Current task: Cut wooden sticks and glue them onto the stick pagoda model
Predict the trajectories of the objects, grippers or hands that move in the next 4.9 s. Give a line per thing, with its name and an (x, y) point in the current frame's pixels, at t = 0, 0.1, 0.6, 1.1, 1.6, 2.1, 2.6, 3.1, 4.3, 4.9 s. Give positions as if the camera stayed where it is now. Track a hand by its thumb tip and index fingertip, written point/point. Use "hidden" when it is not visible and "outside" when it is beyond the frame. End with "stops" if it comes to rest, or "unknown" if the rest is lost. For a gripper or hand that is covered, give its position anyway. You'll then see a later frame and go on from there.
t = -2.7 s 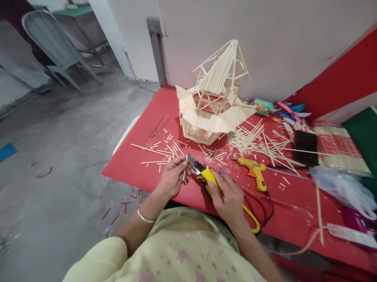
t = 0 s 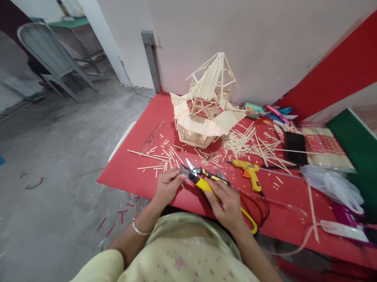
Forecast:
yellow utility knife: (201, 183) (202, 182) (196, 157) (203, 161) stops
short wooden stick: (180, 175) (179, 175) (179, 177) (203, 142) (223, 113) (221, 90) (219, 86) stops
left hand: (185, 174)/(187, 179) (183, 173)/(186, 176) (179, 168)/(180, 166) (201, 142)/(200, 139) (215, 121)/(214, 124) (218, 102)/(214, 106) (218, 98)/(213, 103) (213, 99)/(214, 100) (212, 95)/(213, 99) (218, 95)/(215, 99)
right hand: (210, 193)/(206, 179) (211, 191)/(208, 177) (200, 166)/(200, 156) (219, 146)/(212, 145) (237, 101)/(233, 96) (227, 81)/(232, 74) (220, 74)/(227, 69) (220, 70)/(224, 63) (221, 71)/(223, 64) (221, 71)/(222, 66)

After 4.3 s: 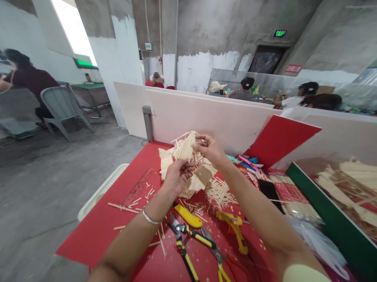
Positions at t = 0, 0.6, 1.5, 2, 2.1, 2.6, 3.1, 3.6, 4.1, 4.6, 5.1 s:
black and yellow snips: (186, 240) (186, 240) (186, 240) (181, 239) (180, 240) (185, 255) (181, 251) (179, 255) (180, 254) (183, 260) (183, 258)
short wooden stick: (191, 151) (191, 151) (173, 232) (164, 234) (161, 235) (158, 241) (159, 241) (158, 240) (158, 241) (159, 245) (161, 246)
left hand: (188, 160)/(190, 161) (192, 160)/(191, 161) (169, 222)/(172, 225) (164, 234)/(167, 231) (160, 234)/(163, 230) (159, 231)/(160, 228) (161, 235)/(163, 234) (162, 236)/(163, 239) (162, 237)/(163, 243) (165, 242)/(167, 247) (164, 244)/(167, 247)
right hand: (193, 145)/(196, 138) (193, 145)/(195, 139) (187, 245)/(184, 241) (183, 261)/(190, 227) (185, 258)/(191, 228) (186, 281)/(176, 252) (189, 277)/(184, 238) (185, 276)/(180, 242) (184, 275)/(180, 242) (188, 281)/(183, 250) outside/(183, 249)

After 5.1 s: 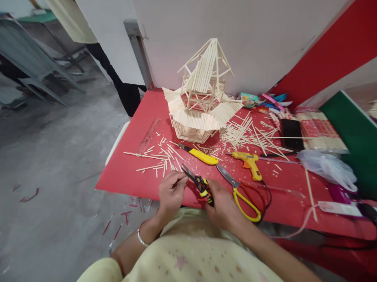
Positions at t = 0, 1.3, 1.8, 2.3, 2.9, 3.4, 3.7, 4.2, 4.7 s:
short wooden stick: (183, 179) (208, 149) (238, 103) (236, 107) (234, 80) (217, 72) (215, 71) stops
left hand: (186, 178)/(189, 180) (201, 144)/(199, 142) (235, 120)/(230, 127) (224, 109)/(217, 116) (219, 99)/(216, 102) (222, 85)/(215, 93) (220, 84)/(216, 91) (209, 83)/(212, 90) (208, 85)/(209, 92)
right hand: (209, 201)/(203, 180) (221, 154)/(213, 149) (249, 86)/(240, 86) (261, 107)/(257, 103) (251, 56)/(242, 62) (221, 54)/(219, 50) (216, 58)/(218, 47) stops

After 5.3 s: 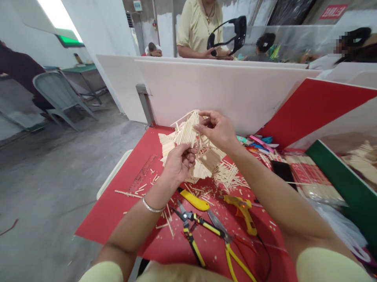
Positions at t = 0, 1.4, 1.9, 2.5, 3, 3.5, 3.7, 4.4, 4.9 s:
yellow hot glue gun: (242, 208) (242, 208) (242, 208) (242, 208) (242, 208) (242, 208) (242, 208) (240, 206) (238, 175)
right hand: (194, 126)/(198, 114) (195, 126)/(198, 115) (195, 126)/(198, 115) (195, 125)/(198, 114) (212, 134)/(213, 124) (280, 203)/(278, 196) (281, 216)/(278, 209) (251, 224)/(254, 214) unknown

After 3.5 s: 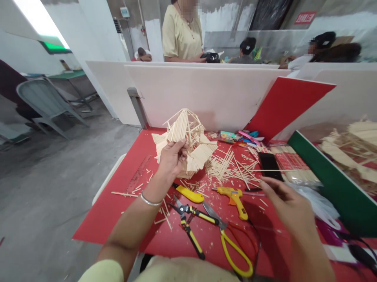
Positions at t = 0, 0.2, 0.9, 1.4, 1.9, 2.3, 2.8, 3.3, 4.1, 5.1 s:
yellow hot glue gun: (234, 197) (234, 197) (232, 195) (226, 166) (217, 123) (211, 119) (211, 119) (212, 117) (215, 108) (216, 109)
right hand: (262, 186)/(262, 181) (264, 197)/(263, 192) (242, 210)/(245, 201) unknown

